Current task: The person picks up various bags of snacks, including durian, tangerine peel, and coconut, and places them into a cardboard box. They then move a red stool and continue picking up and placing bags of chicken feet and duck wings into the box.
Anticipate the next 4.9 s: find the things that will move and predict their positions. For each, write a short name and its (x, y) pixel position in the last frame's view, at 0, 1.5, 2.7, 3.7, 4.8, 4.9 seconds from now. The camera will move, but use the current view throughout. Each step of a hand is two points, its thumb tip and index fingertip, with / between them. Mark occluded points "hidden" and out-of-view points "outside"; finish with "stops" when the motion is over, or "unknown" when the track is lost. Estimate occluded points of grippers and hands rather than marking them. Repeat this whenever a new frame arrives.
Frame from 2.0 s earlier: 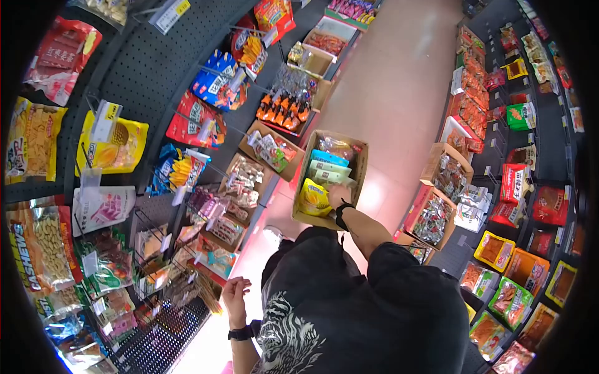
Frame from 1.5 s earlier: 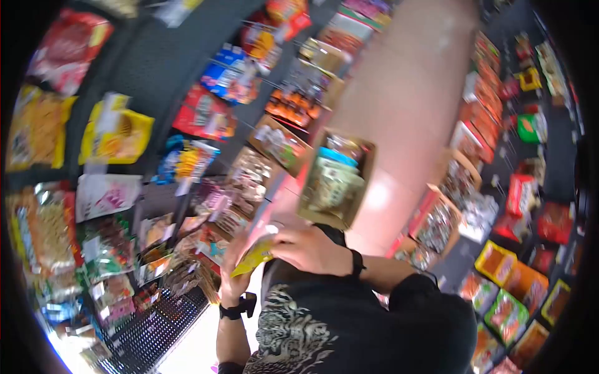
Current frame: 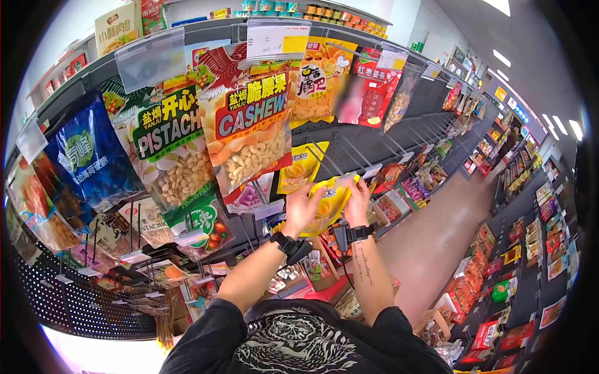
yellow durian snack bag: (325, 206) (302, 169) stops
cream tangerine peel bag: (358, 302) (358, 302) (349, 299) (422, 255) (434, 222) (434, 223)
open cardboard box: (369, 295) (369, 295) (369, 295) (369, 295) (355, 312) (351, 316)
left hand: (324, 189)/(318, 186) (342, 263)/(341, 260) (372, 294)/(369, 288) (432, 253)/(431, 252) (391, 306)/(383, 311) (388, 311)/(380, 314)
right hand: (350, 180)/(347, 177) (390, 327)/(387, 326) (448, 314)/(444, 315) (438, 238)/(432, 231) (442, 222)/(439, 218) (442, 223)/(439, 219)

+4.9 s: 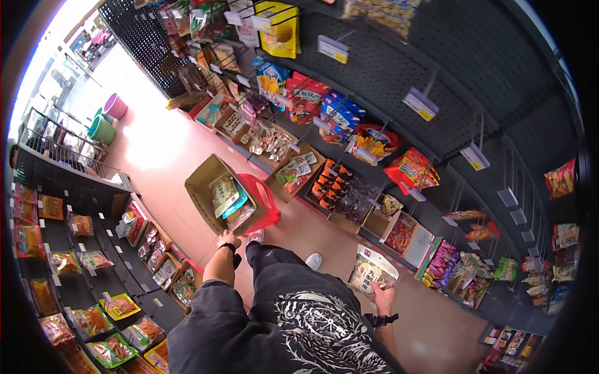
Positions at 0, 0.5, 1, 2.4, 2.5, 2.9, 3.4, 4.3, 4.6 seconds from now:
cream tangerine peel bag: (372, 271) (320, 228) (304, 212) (269, 66) (269, 65) (306, 104) (278, 82) (295, 52) (308, 44)
open cardboard box: (222, 195) (220, 194) (212, 186) (184, 152) stops
red plastic stool: (259, 203) (248, 183) (236, 176) (229, 168) stops
left hand: (235, 239)/(234, 233) (241, 233)/(243, 228) (232, 224)/(234, 221) (255, 42)/(261, 42) (256, 40)/(261, 40) (292, 69)/(298, 70) (269, 48)/(271, 50) (282, 21)/(286, 22) (284, 25)/(286, 24)
right hand: (373, 284)/(380, 277) (317, 235)/(325, 230) (296, 221)/(304, 214) (285, 45)/(288, 47) (282, 40)/(287, 42) (325, 91)/(330, 89) (292, 63)/(295, 65) (305, 25)/(311, 31) (318, 23)/(323, 28)

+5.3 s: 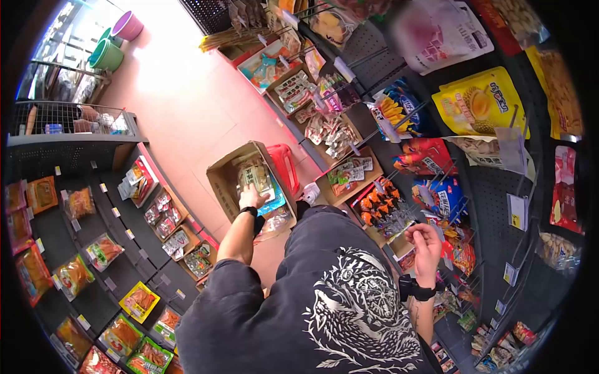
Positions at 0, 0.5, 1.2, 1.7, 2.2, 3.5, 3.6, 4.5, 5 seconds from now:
cream tangerine peel bag: (255, 178) (251, 173) (389, 260) (438, 218) (453, 194) (460, 191) (459, 187) (448, 191) (456, 188)
left hand: (269, 197)/(253, 185) (254, 187)/(255, 187) (410, 304)/(423, 304) (474, 213)/(474, 204) (493, 187)/(492, 179) (497, 179)/(496, 172) (493, 180)/(492, 173) (484, 177)/(484, 172) (497, 175)/(498, 170)
right hand: (416, 232)/(415, 227) (385, 235)/(386, 226) (389, 282)/(400, 269) (470, 252)/(473, 240) (496, 233)/(493, 221) (501, 226)/(500, 217) (496, 224)/(495, 215) (490, 224)/(488, 216) (498, 220)/(495, 212)

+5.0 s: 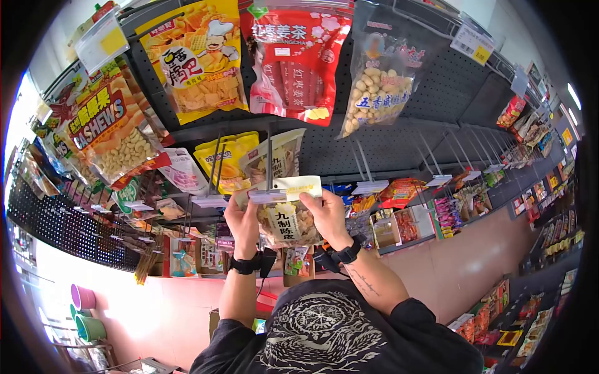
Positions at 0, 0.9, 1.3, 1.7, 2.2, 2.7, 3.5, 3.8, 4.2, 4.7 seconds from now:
cream tangerine peel bag: (285, 213) (283, 215) (281, 211) (283, 218) (284, 216) (278, 167) (272, 169) stops
blue coconut snack bag: (259, 325) (259, 325) (259, 325) (259, 325) (259, 325) (259, 325) (259, 325) (250, 334) (220, 344) (260, 330)
left hand: (256, 194)/(255, 191) (251, 198)/(251, 192) (250, 190)/(249, 188) (251, 193)/(250, 190) (252, 191)/(250, 187) (254, 167)/(246, 166) (279, 349)/(277, 348) (274, 345)/(268, 341) (226, 349)/(227, 349) (264, 333)/(254, 325)
right hand: (302, 197)/(301, 193) (301, 194)/(299, 189) (297, 191)/(295, 187) (301, 195)/(298, 193) (301, 191)/(298, 188) (297, 150)/(305, 156) (365, 272)/(362, 271) (351, 289)/(348, 287) (321, 305)/(318, 302) (299, 341)/(281, 318)

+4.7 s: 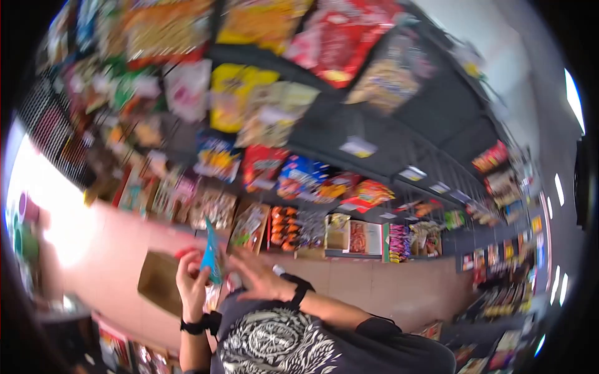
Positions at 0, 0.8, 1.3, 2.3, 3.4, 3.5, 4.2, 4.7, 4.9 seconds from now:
blue coconut snack bag: (212, 254) (386, 230) (363, 217) (333, 175) (331, 122) stops
clear bag of yellow crisps: (203, 295) (203, 295) (203, 295) (203, 295) (203, 295) (203, 295) (193, 289) (162, 287) (182, 275)
left hand: (208, 270)/(201, 257) (381, 210)/(378, 211) (353, 198)/(354, 199) (323, 149)/(323, 146) (241, 266)/(237, 265) (215, 286)/(213, 286) (215, 296)/(210, 295) (160, 295)/(158, 287) (190, 288)/(184, 270)
right hand: (240, 294)/(231, 257) (388, 230)/(385, 225) (378, 211)/(371, 207) (355, 162)/(350, 161) (353, 125)/(352, 121) (350, 150)/(352, 144) (281, 262)/(278, 259) (249, 273)/(245, 267) (232, 297)/(222, 267)

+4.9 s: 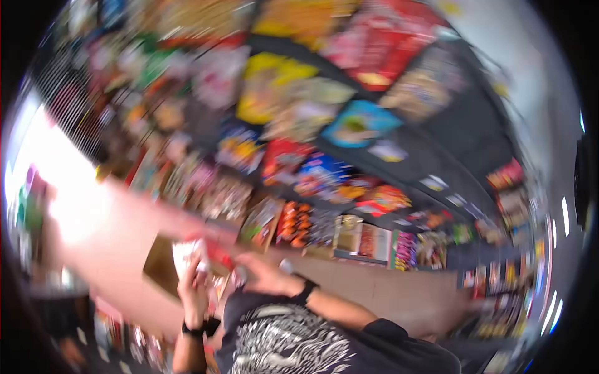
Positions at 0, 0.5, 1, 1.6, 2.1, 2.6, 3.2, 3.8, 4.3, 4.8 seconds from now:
clear bag of yellow crisps: (195, 261) (364, 253) (397, 240) (351, 259) (274, 268) (273, 249) (256, 254) (268, 270) (375, 246) (414, 206)
left hand: (202, 275)/(198, 257) (354, 224)/(360, 203) (396, 218)/(394, 216) (335, 252)/(334, 247) (240, 253)/(241, 249) (257, 271)/(252, 249) (244, 269)/(245, 251) (244, 256)/(248, 247) (370, 230)/(371, 228) (408, 183)/(407, 181)
right hand: (245, 288)/(238, 257) (374, 253)/(371, 249) (411, 233)/(407, 231) (363, 253)/(362, 248) (295, 268)/(294, 263) (303, 249)/(301, 248) (269, 275)/(284, 246) (282, 287)/(291, 264) (397, 242)/(395, 239) (426, 199)/(424, 196)

